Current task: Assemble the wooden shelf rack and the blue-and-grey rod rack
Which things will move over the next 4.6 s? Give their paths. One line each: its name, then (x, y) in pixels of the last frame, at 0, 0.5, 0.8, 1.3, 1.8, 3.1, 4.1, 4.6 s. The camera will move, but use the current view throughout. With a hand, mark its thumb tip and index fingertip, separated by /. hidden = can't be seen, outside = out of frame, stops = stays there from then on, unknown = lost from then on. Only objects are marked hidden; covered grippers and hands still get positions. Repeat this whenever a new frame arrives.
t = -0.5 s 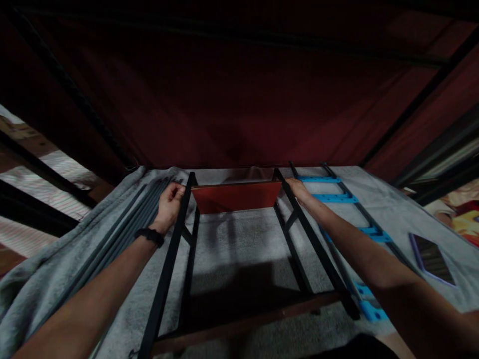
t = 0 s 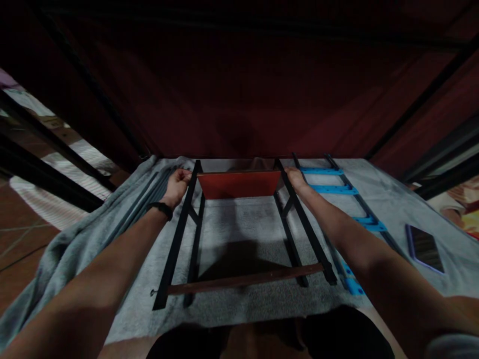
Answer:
wooden shelf rack with black frame: (242, 229) (247, 227) (245, 229) (245, 233) (245, 232) (248, 219) (256, 219) (248, 219)
left hand: (194, 176)/(191, 176) (187, 185)/(185, 182) (155, 267)/(161, 273) (157, 297)/(157, 304) (155, 301)/(161, 297) (170, 114)/(169, 126) (112, 225)/(139, 200) (71, 242)/(135, 206)

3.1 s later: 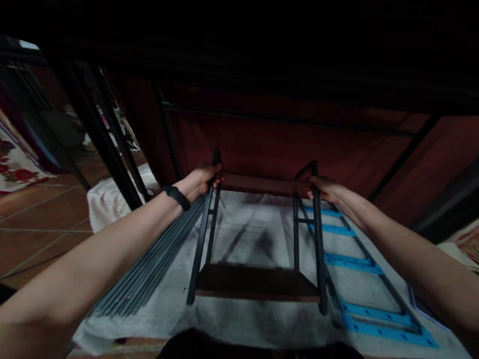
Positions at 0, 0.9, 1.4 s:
wooden shelf rack with black frame: (258, 237) (265, 228) (261, 229)
left hand: (223, 166)/(220, 172) (211, 214)/(214, 207) (195, 219)/(207, 211)
right hand: (307, 177)/(307, 179) (337, 212)/(328, 206) (333, 214)/(330, 207)

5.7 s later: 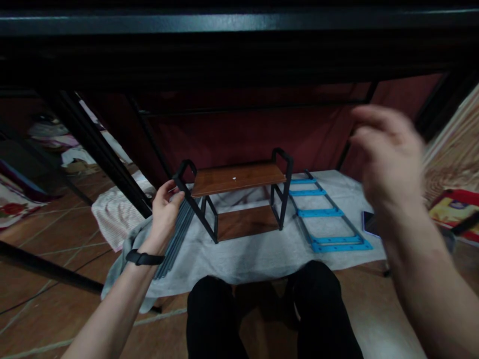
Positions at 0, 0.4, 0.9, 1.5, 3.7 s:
wooden shelf rack with black frame: (239, 196) (239, 196) (240, 195) (236, 195) outside
left hand: (185, 193)/(176, 182) (192, 194)/(180, 181) (201, 196)/(194, 186) (174, 179)/(186, 179) outside
right hand: (335, 143)/(336, 130) (301, 167)/(299, 165) (298, 155)/(287, 165) (296, 156)/(286, 165) outside

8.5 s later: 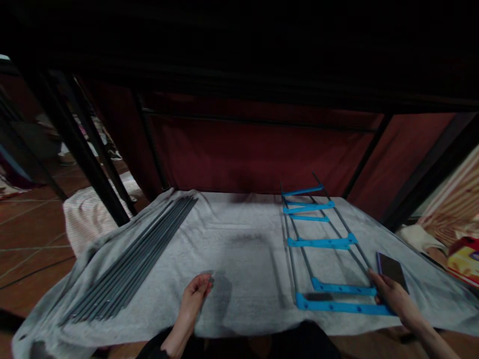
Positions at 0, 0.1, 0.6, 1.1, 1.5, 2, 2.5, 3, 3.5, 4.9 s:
blue-and-grey ladder frame: hidden (318, 232) (243, 247) (239, 255) (235, 257) (235, 257) (235, 257) (236, 255) (238, 254) hidden
grey metal rod: hidden hidden hidden hidden hidden (172, 240) (260, 227) (295, 204) (298, 190) (279, 188)

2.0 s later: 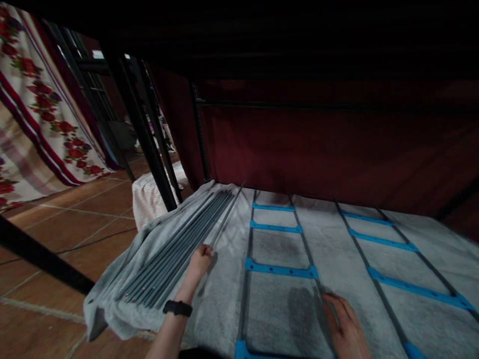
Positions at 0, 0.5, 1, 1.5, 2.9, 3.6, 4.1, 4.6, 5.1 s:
grey metal rod: (217, 237) (348, 249) (428, 225) (437, 200) (388, 192) (378, 186) stops
grey metal rod: hidden hidden hidden hidden hidden hidden (206, 242) (285, 227) (318, 186)
left hand: (212, 249)/(215, 251) (295, 290)/(297, 294) (260, 258)/(262, 258) (263, 258)/(264, 259) unknown
right hand: (326, 308)/(322, 299) (321, 261)/(317, 262) (365, 235)/(371, 256) (354, 227)/(360, 248) (328, 233)/(339, 248) (327, 241)/(332, 231) (325, 264)/(338, 255) (270, 232)/(272, 238) (304, 190)/(306, 197)

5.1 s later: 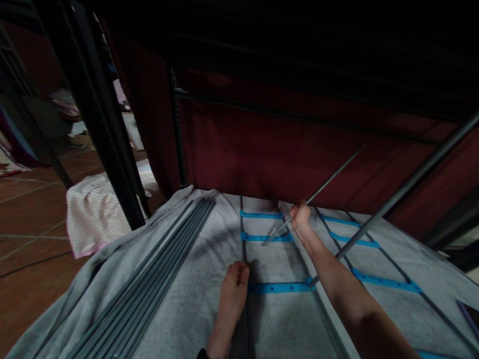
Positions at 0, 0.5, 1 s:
grey metal rod: (313, 196) (311, 156) (315, 155)
right hand: (299, 200)/(302, 208) (292, 183)/(293, 188) (294, 182)/(295, 188)

